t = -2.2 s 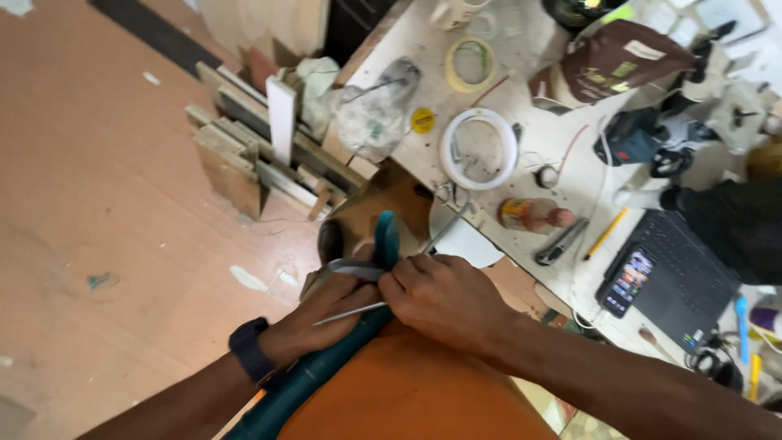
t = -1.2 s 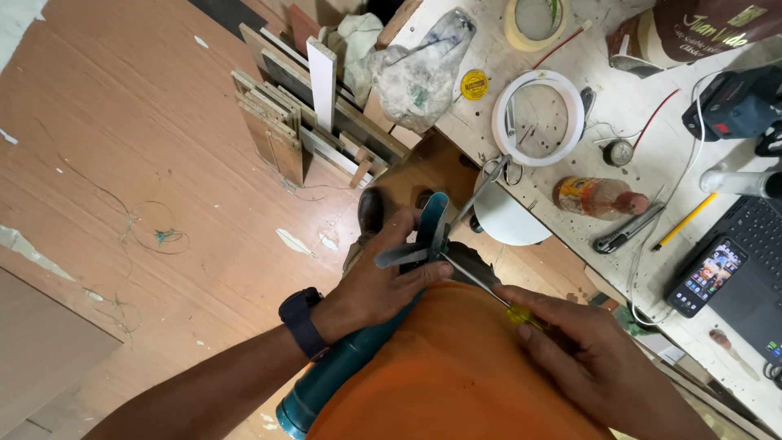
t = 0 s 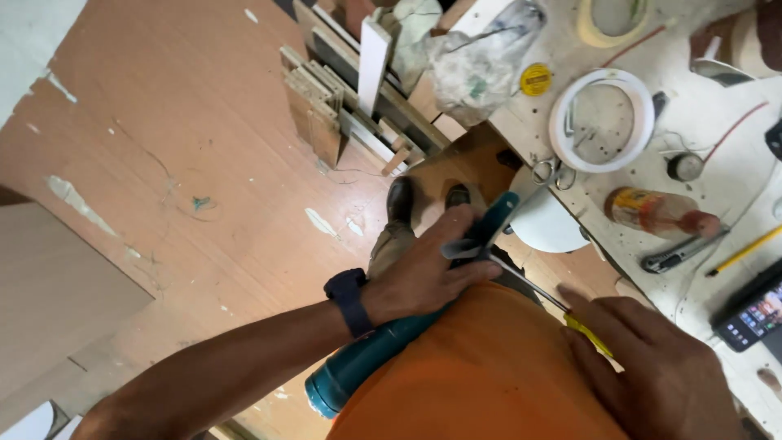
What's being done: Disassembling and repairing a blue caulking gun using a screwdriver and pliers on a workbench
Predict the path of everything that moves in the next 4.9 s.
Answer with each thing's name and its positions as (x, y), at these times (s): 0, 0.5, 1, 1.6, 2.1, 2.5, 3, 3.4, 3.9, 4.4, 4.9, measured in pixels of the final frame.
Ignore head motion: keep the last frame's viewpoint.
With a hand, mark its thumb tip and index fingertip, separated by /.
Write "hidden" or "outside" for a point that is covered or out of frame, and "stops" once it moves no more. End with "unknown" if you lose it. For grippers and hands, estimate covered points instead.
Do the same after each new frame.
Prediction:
teal caulking gun: (409, 318) (413, 323) (427, 304) (404, 333) (403, 337) (412, 332) (435, 314) (441, 306) (503, 225) (614, 193) (633, 129)
yellow-handled screwdriver: (569, 317) (565, 320) (541, 293) (510, 259) (488, 298) (498, 256) (512, 263) (498, 260) (631, 304) (698, 255) (754, 200)
gray metal trigger lever: (462, 249) (469, 248) (472, 239) (464, 258) (467, 267) (457, 264) (460, 259) (447, 253) (503, 209) (615, 185) (637, 130)
white plastic ring: (601, 120) (601, 120) (601, 120) (601, 120) (601, 120) (601, 120) (601, 120) (601, 120) (601, 120) (601, 120) (656, 65)
metal scissors: (560, 161) (560, 161) (560, 161) (560, 161) (560, 161) (560, 161) (560, 161) (560, 161) (560, 161) (560, 161) (620, 66)
small bottle with orange label and red cap: (657, 213) (657, 213) (657, 213) (657, 213) (657, 213) (657, 213) (657, 213) (657, 213) (657, 213) (657, 213) (733, 171)
left hand: (495, 267)/(486, 228) (506, 267)/(500, 222) (483, 277)/(489, 213) (470, 293)/(485, 232) (481, 297)/(494, 238) (486, 288)/(486, 251) (478, 289)/(497, 254) (488, 282)/(502, 207) (573, 225)/(582, 198) (654, 223)/(661, 204) (663, 159)/(674, 138)
right hand: (571, 339)/(558, 295) (583, 333)/(552, 316) (568, 269)/(575, 261) (485, 263)/(490, 290) (494, 280)/(500, 282) (488, 264)/(502, 293) (489, 267)/(518, 288) (491, 270)/(508, 272) (625, 323)/(617, 299) (648, 243)/(714, 221) (723, 182)/(778, 167)

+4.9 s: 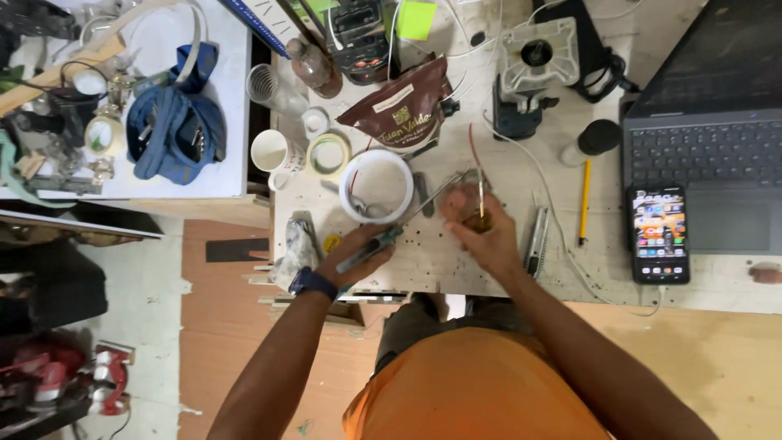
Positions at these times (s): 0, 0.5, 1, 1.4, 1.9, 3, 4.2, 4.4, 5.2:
teal caulking gun: (354, 259) (373, 276) (359, 298) (355, 302) (361, 303) (367, 304) (361, 304) (361, 303) (354, 301)
yellow-handled screwdriver: (481, 216) (501, 307) (442, 305) (428, 298) (387, 289) (377, 278) (457, 317) (443, 290) (442, 281)
gray metal trigger lever: (358, 257) (384, 281) (387, 276) (391, 278) (399, 279) (403, 273) (395, 274) stops
small bottle with orange label and red cap: (462, 204) (478, 225) stops
left hand: (393, 253)/(396, 231) (407, 276)/(405, 254) (401, 273)/(401, 253) (402, 272)/(396, 250) (398, 270)/(392, 259) (391, 267)/(393, 268) (394, 269)/(389, 258) (400, 276)/(393, 257) (397, 266)/(397, 251)
right hand: (448, 227)/(470, 189) (501, 311)/(494, 286) (444, 321)/(435, 296) (431, 309)/(425, 290) (389, 301)/(398, 293) (382, 291)/(385, 279) (446, 324)/(444, 317) (423, 275)/(424, 280) (421, 269)/(423, 278)

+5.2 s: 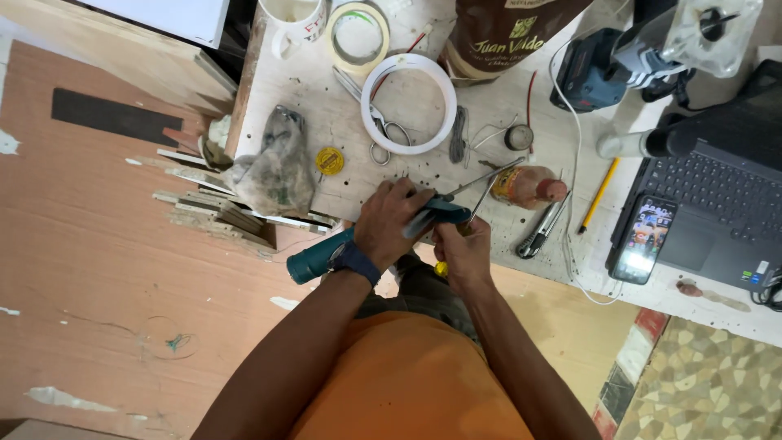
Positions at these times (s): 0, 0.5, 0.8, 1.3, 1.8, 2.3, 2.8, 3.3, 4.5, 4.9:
teal caulking gun: (367, 240) (365, 237) (364, 238) (361, 245) (377, 235) (376, 179) (371, 179) stops
yellow-handled screwdriver: (458, 238) (465, 223) (463, 228) (458, 238) (463, 233) (472, 198) stops
gray metal trigger lever: (419, 222) (412, 214) (414, 223) (397, 240) (425, 215) (434, 170) (443, 175) (443, 177) (435, 168) (445, 172)
left hand: (433, 213)/(434, 195) (435, 216)/(435, 192) (433, 226)/(426, 206) (412, 242)/(400, 239) (433, 219)/(416, 219) (442, 176)/(440, 158) (437, 170)/(456, 153) (449, 181)/(460, 162) (454, 175)/(451, 156) (453, 176)/(457, 156)
right hand: (437, 219)/(437, 230) (439, 217)/(433, 226) (438, 226)/(436, 241) (433, 231)/(432, 242) (448, 218)/(445, 223) (454, 184)/(457, 193) (451, 186)/(455, 187) (451, 190)/(450, 188) (458, 185)/(443, 203) (451, 190)/(442, 192)

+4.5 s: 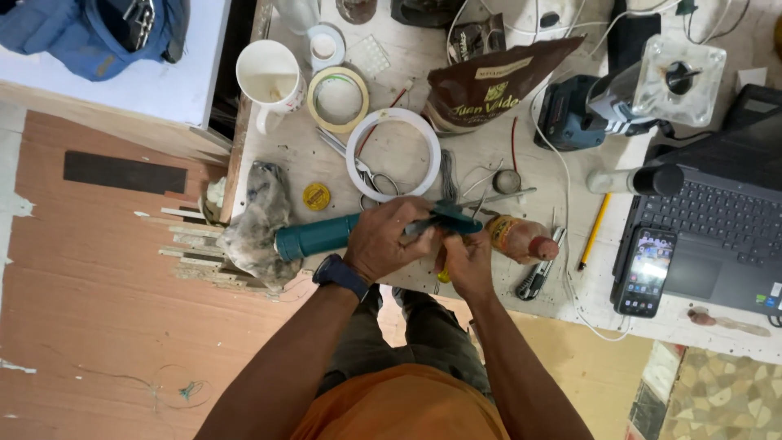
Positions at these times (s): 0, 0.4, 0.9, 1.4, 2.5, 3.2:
yellow-handled screwdriver: (462, 240) (462, 242) (460, 250) (466, 250) (483, 231) (472, 277)
gray metal trigger lever: (419, 226) (431, 227) (429, 219) (424, 212) (384, 187) (377, 288)
left hand: (438, 232)/(435, 213) (439, 231)/(441, 211) (440, 225)/(439, 207) (435, 219)/(430, 207) (385, 193)/(393, 179) (379, 303)/(379, 278)
right hand: (448, 234)/(434, 252) (441, 238)/(432, 241) (438, 231)/(430, 237) (437, 246)/(451, 250) (466, 220)/(465, 195) (466, 281)/(452, 269)

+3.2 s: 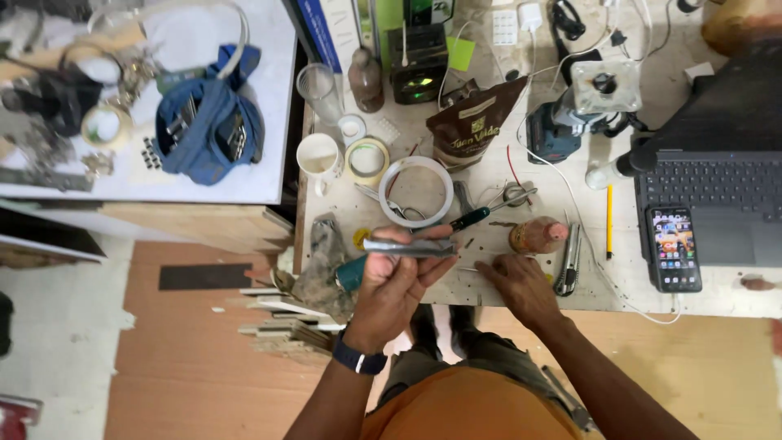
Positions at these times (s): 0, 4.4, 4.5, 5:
gray metal trigger lever: (407, 247) (437, 216) (464, 235) (576, 312)
black-handled pliers: hidden (581, 163) (565, 230) (600, 308)
left hand: (411, 256)/(407, 240) (433, 200)/(460, 184) (465, 217)/(490, 202) (575, 324)/(589, 318)
right hand: (494, 276)/(480, 268) (582, 169)/(564, 180) (571, 235)/(561, 240) (619, 333)/(603, 318)

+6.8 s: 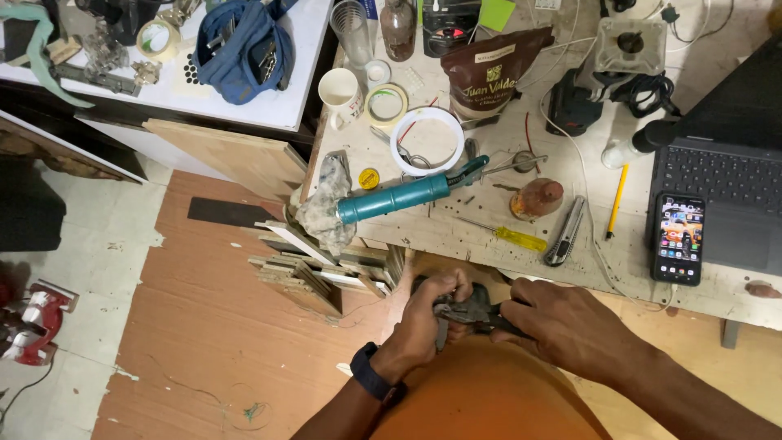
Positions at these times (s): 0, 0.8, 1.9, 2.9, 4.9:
gray metal trigger lever: (445, 318) (443, 297) (414, 280) (457, 267) (443, 277)
black-handled pliers: (486, 318) (477, 313) (513, 318) (493, 324) (511, 319)
left hand: (455, 277)/(455, 301) (446, 266)/(446, 291) (370, 222)/(424, 273) (392, 236)/(498, 275) (462, 261)/(440, 265)
right hand: (495, 342)/(511, 320) (487, 343)/(504, 323) (528, 347)/(521, 324) (515, 331)/(524, 373) (554, 346)/(520, 332)

